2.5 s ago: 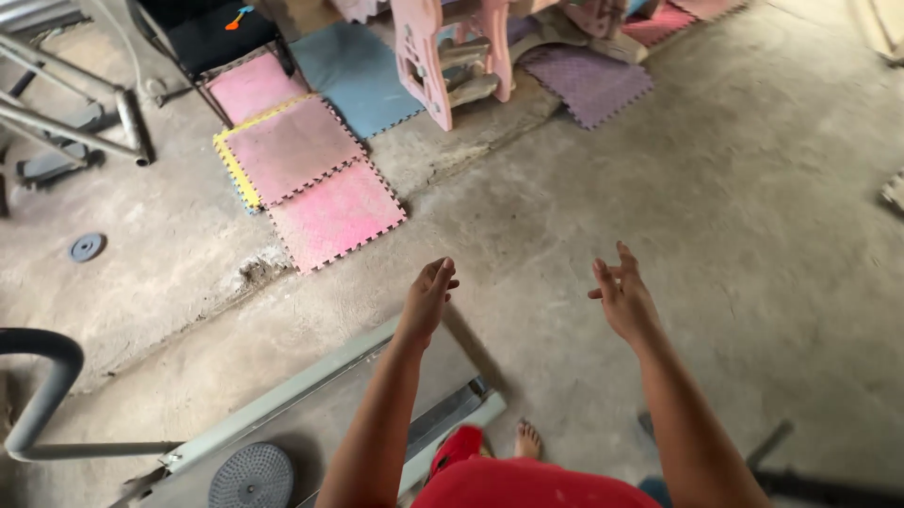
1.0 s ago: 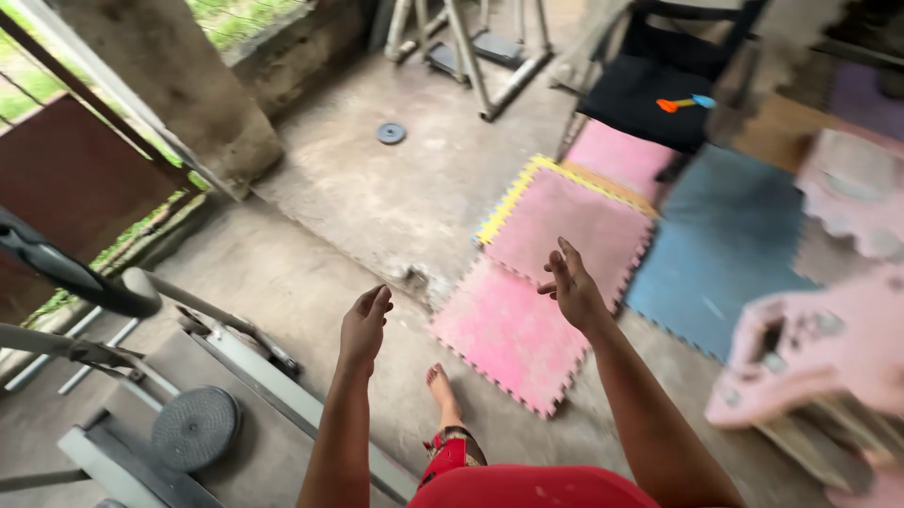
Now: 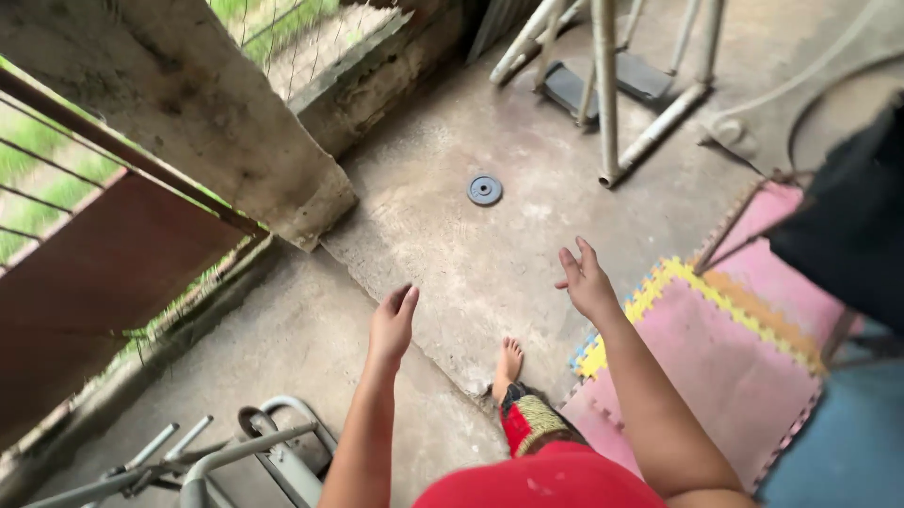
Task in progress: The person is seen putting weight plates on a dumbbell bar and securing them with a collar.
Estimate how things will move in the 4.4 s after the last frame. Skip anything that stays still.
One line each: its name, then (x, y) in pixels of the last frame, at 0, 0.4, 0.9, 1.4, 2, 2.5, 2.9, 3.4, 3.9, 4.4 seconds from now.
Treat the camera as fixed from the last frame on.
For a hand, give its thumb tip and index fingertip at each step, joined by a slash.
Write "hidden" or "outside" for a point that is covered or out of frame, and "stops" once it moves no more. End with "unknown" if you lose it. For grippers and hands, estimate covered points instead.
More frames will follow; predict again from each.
small gray weight plate: (484, 189) (484, 189) (484, 189) (484, 189) (458, 158) (460, 158) (460, 163) (402, 134) (302, 148) (106, 314)
left hand: (414, 291)/(411, 284) (411, 204)/(405, 200) (417, 160)/(411, 164) (451, 178)/(448, 178) (457, 180)/(449, 181) (457, 176)/(451, 186) (464, 188)/(455, 193) (416, 170)/(404, 177) (334, 199)/(324, 212) (187, 332)/(214, 341)
right hand: (564, 253)/(581, 240) (525, 170)/(544, 160) (472, 136)/(486, 132) (482, 167)/(488, 165) (484, 175)/(496, 168) (483, 173)/(492, 173) (477, 173)/(485, 174) (457, 163)/(456, 175) (364, 166)/(370, 186) (207, 251)/(242, 259)

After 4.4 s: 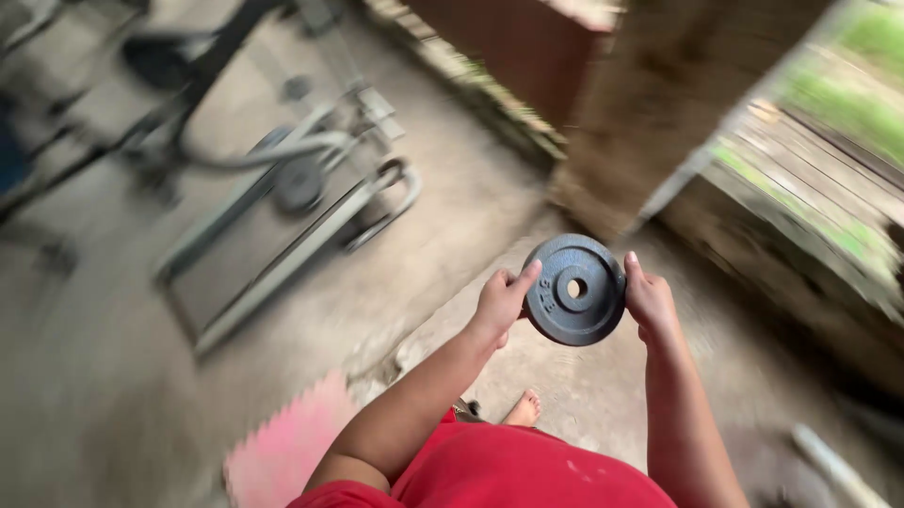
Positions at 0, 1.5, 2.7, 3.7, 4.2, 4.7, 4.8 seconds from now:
small gray weight plate: (573, 289) outside outside outside (45, 4) outside outside
left hand: (535, 266)/(522, 286) outside outside outside outside outside outside
right hand: (630, 255)/(616, 284) outside outside outside outside outside outside

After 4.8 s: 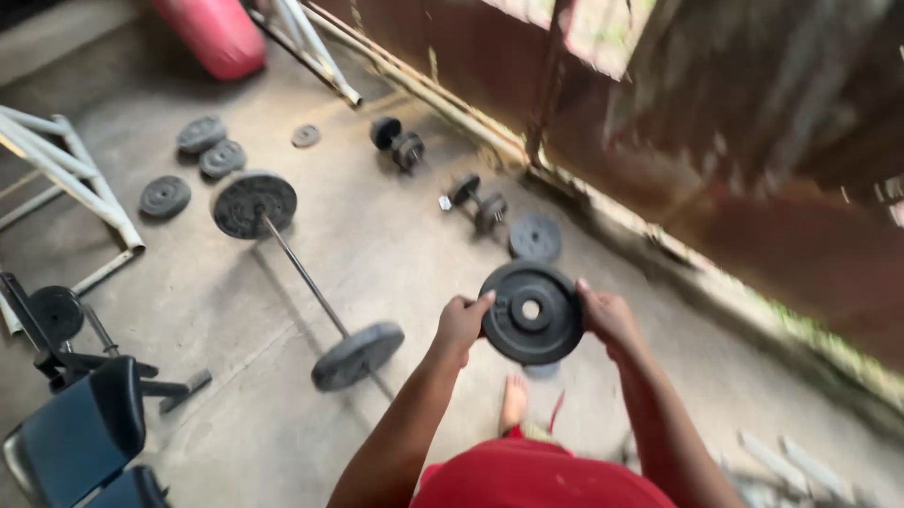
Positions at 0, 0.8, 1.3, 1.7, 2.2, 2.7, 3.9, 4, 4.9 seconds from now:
small gray weight plate: (531, 312) (425, 132) (396, 81) (374, 68) (400, 108) (428, 151) (443, 167) (443, 170) (438, 159)
left hand: (491, 298)/(487, 311) (402, 126)/(392, 145) (385, 69)/(381, 90) (380, 77)/(375, 87) (402, 117)/(396, 119) (433, 158)/(430, 159) (452, 167)/(448, 170) (456, 163)/(451, 174) (431, 207)/(437, 196)
right hand: (583, 284)/(572, 312) (461, 131)/(462, 154) (432, 86)/(433, 107) (423, 94)/(417, 108) (446, 135)/(442, 142) (468, 120)/(473, 125) (448, 161)/(459, 166) (449, 163)/(458, 168) (440, 167)/(460, 163)

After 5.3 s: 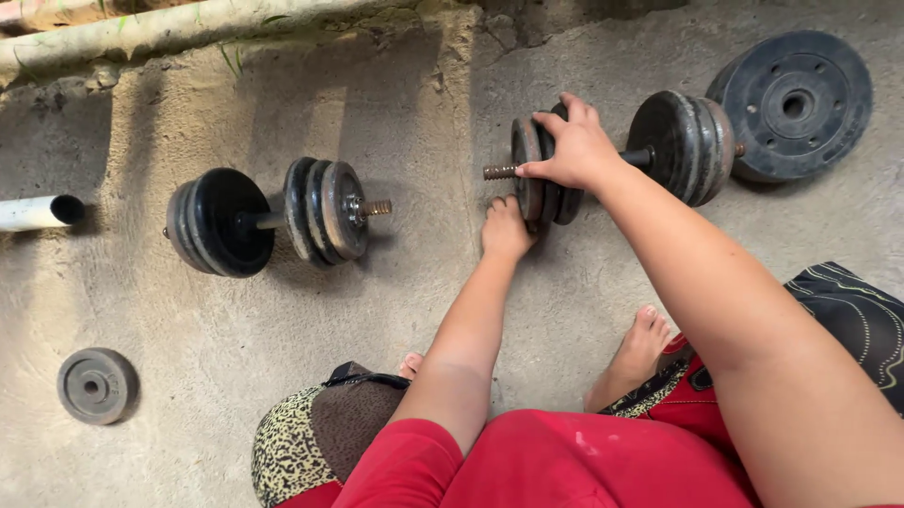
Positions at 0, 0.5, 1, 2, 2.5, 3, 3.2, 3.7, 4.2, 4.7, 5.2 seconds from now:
chrome spinlock collar: hidden (469, 185) (479, 172) (469, 172) (474, 176) (474, 176) (475, 173) (476, 181) (478, 178) (487, 179) (493, 171)
left hand: (536, 232)/(512, 203) (466, 175)/(463, 181) (476, 163)/(479, 166) (484, 180)/(478, 164) (478, 150)/(475, 183) (477, 159)/(477, 179) (470, 157)/(477, 182) (478, 166)/(478, 176) (469, 162)/(480, 183) (480, 160)/(481, 169) (448, 128)/(457, 133)
right hand: (522, 175)/(540, 113) (521, 169)/(526, 106) (519, 162)/(523, 137) (511, 172)/(512, 129) (510, 172)/(512, 132) (512, 174)/(512, 132) (511, 173)/(512, 132) (511, 172)/(513, 132) (513, 173)/(515, 132) (518, 174)/(520, 139) (518, 170)/(522, 137)

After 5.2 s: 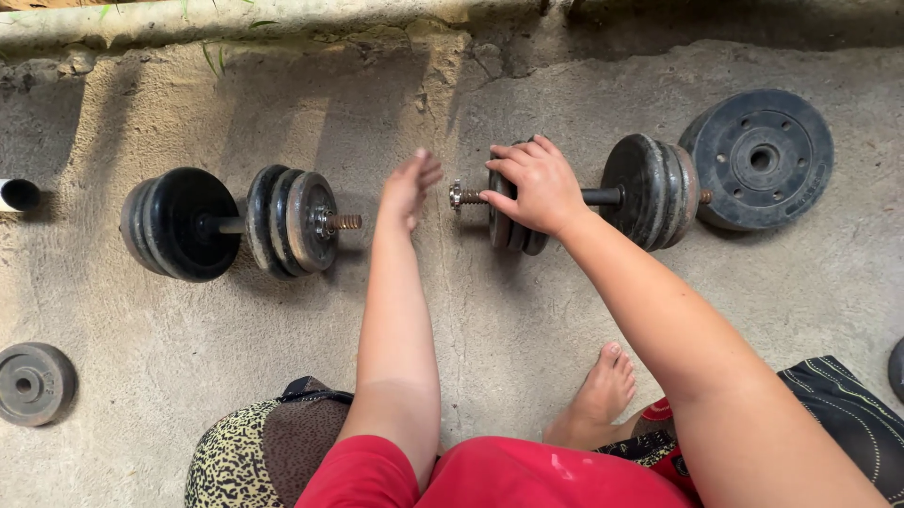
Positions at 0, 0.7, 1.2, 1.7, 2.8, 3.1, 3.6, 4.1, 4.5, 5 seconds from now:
chrome spinlock collar: (456, 196) (466, 202) (468, 203) (476, 201) (491, 204) (490, 205) (487, 202) (496, 200) (496, 203) (492, 206)
left hand: (426, 150)/(436, 156) (423, 136)/(459, 157) (445, 142)/(458, 156) (454, 149)/(464, 162) (452, 138)/(468, 144) (470, 150)/(473, 152) (489, 217)/(487, 189) (491, 197)/(479, 171) (498, 207)/(492, 176) (487, 196)/(482, 184)
right hand: (486, 197)/(492, 166) (517, 142)/(503, 133) (513, 143)/(501, 132) (515, 144)/(504, 133) (510, 149)/(500, 136) (511, 148)/(500, 136) (518, 143)/(515, 126) (512, 146)/(541, 114) (506, 198)/(509, 140) (498, 193)/(520, 134)

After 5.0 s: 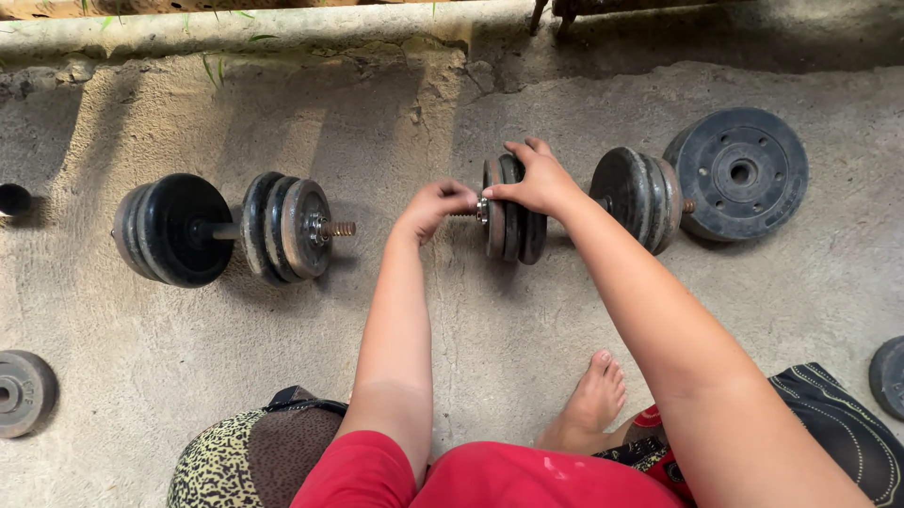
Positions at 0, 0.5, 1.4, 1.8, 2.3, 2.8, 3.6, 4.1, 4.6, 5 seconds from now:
left hand: (477, 201)/(472, 190) (484, 203)/(482, 193) (489, 216)/(455, 184) (480, 195)/(475, 197) (486, 223)/(484, 186) (485, 224)/(482, 200) (484, 201)/(483, 175) (485, 228)/(483, 205) (484, 218)/(485, 194) (479, 213)/(482, 188)
right hand: (488, 197)/(509, 142) (488, 198)/(510, 144) (486, 190)/(485, 168) (491, 185)/(490, 170) (491, 186)/(491, 168) (490, 183)/(490, 164) stops

